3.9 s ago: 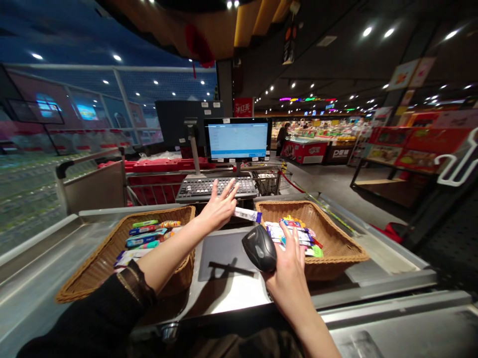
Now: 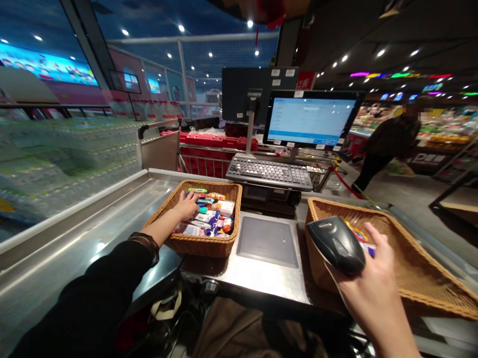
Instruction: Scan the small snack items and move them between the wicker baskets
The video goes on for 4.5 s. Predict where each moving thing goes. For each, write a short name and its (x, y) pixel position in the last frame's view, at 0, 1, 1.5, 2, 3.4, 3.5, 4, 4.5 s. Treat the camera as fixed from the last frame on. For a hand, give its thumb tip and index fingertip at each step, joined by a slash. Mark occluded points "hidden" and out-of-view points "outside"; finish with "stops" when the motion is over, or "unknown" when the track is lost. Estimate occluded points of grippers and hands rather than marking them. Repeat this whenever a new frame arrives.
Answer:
black handheld barcode scanner: (336, 245) (288, 236) (282, 235) (283, 227) (472, 276) outside outside (431, 243)
white and purple candy stick: (200, 215) (244, 208) (267, 208) (266, 204) (373, 238) (378, 245) (367, 245) (345, 232)
left hand: (191, 215)/(196, 214) (228, 202)/(229, 202) (251, 200)/(252, 201) (252, 199)/(254, 200) (344, 229)/(344, 228) (349, 235)/(350, 234) (343, 240)/(345, 238) (309, 220)/(313, 215)
right hand: (329, 255)/(335, 241) (296, 249)/(290, 233) (294, 250)/(286, 230) (295, 242)/(287, 227) unknown

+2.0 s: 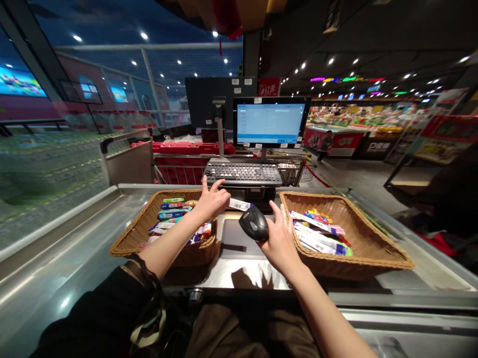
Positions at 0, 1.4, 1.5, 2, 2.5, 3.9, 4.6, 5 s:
black handheld barcode scanner: (254, 224) (392, 237) (405, 238) (402, 239) (362, 216) (248, 220) (250, 219) (253, 220)
white and purple candy stick: (238, 205) (329, 220) (334, 225) (328, 227) (308, 219) hidden hidden hidden
white and purple candy stick: hidden hidden hidden hidden hidden (184, 227) (189, 217) (198, 212)
left hand: (225, 202)/(227, 203) (308, 216)/(308, 216) (313, 221)/(314, 220) (311, 226)/(313, 224) (279, 213)/(282, 208) (162, 235)/(167, 235) (180, 218)/(181, 215) (192, 213)/(189, 211)

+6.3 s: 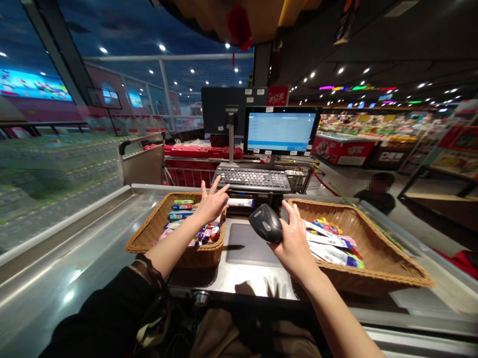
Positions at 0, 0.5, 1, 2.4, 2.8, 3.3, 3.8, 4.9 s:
black handheld barcode scanner: (266, 224) (270, 228) (271, 228) (355, 249) (311, 239) (296, 237) (292, 237) (281, 235)
white and purple candy stick: (240, 202) (251, 202) (253, 202) (316, 226) hidden hidden hidden hidden
white and purple candy stick: hidden hidden hidden hidden hidden (191, 230) (191, 228) (263, 207)
left hand: (226, 205)/(227, 203) (236, 206)/(237, 203) (237, 206)/(239, 202) (305, 227)/(308, 222) (200, 215)/(203, 214) (175, 232)/(179, 230) (179, 231)/(182, 228) (248, 203)/(249, 204)
right hand: (274, 237)/(269, 223) (280, 241)/(273, 228) (282, 242)/(275, 227) (347, 256)/(349, 245) (306, 248)/(308, 238) (292, 249)/(295, 238) (289, 245)/(291, 233) (290, 247)/(283, 231)

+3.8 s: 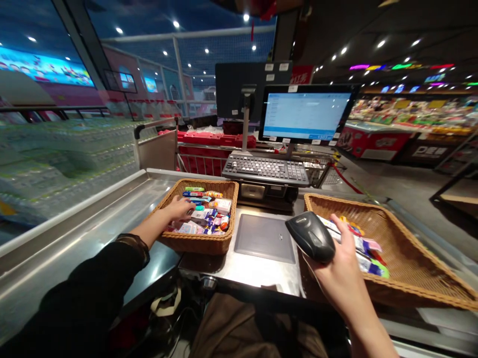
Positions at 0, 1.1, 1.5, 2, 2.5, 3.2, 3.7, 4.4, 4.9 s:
black handheld barcode scanner: (311, 237) (297, 232) (296, 233) (297, 233) (299, 231) (464, 287) (431, 270) (318, 239) (305, 238)
white and purple candy stick: (201, 215) (277, 200) (278, 200) (277, 198) (280, 198) (366, 236) (355, 231) hidden hidden
left hand: (189, 217)/(192, 214) (260, 194)/(262, 195) (261, 195)/(263, 196) (260, 195)/(263, 195) (262, 195)/(265, 194) (342, 227)/(340, 229) (344, 222)/(349, 222) (192, 214)/(196, 213) (175, 227)/(178, 226)
right hand: (306, 245)/(309, 232) (307, 246)/(299, 229) (308, 248)/(300, 234) (307, 248)/(300, 232) (310, 247)/(302, 231) (445, 291)/(454, 282) (420, 277)/(425, 267) (313, 249)/(316, 242) (300, 248)/(303, 239)

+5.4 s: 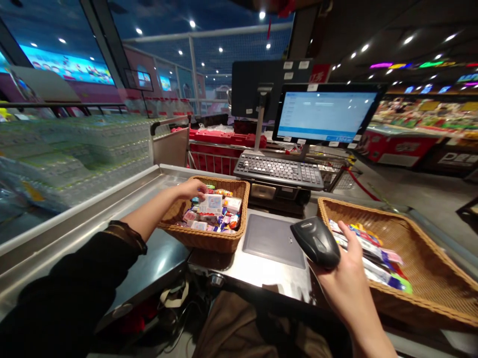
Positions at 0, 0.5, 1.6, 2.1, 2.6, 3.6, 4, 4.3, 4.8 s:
black handheld barcode scanner: (317, 243) (311, 243) (314, 243) (305, 247) (305, 247) (384, 255) outside outside outside
flat white snack packet with red edge: (210, 204) (246, 199) (266, 201) (278, 200) (278, 200) (312, 201) (380, 239) (375, 248) (377, 249)
left hand: (205, 200)/(204, 199) (241, 190)/(241, 190) (259, 211)/(266, 187) (268, 209)/(277, 181) (269, 210)/(278, 186) (299, 212)/(310, 189) (368, 251)/(367, 226) (366, 260)/(368, 236) (370, 260)/(370, 236)
right hand: (312, 252)/(315, 241) (315, 253)/(312, 237) (320, 256)/(318, 237) (317, 262)/(310, 241) (318, 263)/(310, 241) (383, 272)/(387, 252) outside outside outside

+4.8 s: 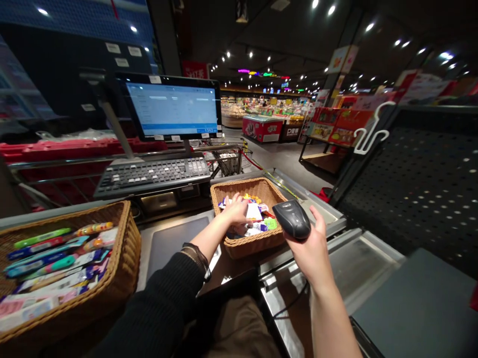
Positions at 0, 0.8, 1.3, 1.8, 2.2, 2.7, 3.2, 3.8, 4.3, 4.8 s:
black handheld barcode scanner: (291, 220) (222, 226) (204, 232) (204, 233) (203, 235) (181, 246) (181, 251) (182, 252) (188, 245) (274, 214)
flat white snack packet with red edge: hidden (51, 303) (25, 317) (49, 288) (49, 276) (128, 221) (155, 212) (157, 209) (159, 207) (210, 199)
left hand: (251, 222)/(249, 204) (40, 296)/(49, 279) (27, 317)/(31, 308) (49, 300)/(43, 290) (43, 300)/(50, 265) (115, 243)/(121, 206) (144, 233)/(150, 198) (146, 230)/(151, 194) (148, 227)/(154, 193) (202, 215)/(206, 188)
right hand: (285, 230)/(287, 221) (214, 240)/(220, 230) (195, 245)/(206, 234) (196, 247)/(205, 237) (198, 248)/(203, 238) (186, 256)/(184, 240) (195, 260)/(183, 243) (197, 261)/(184, 243) (199, 256)/(190, 239) (270, 225)/(272, 213)

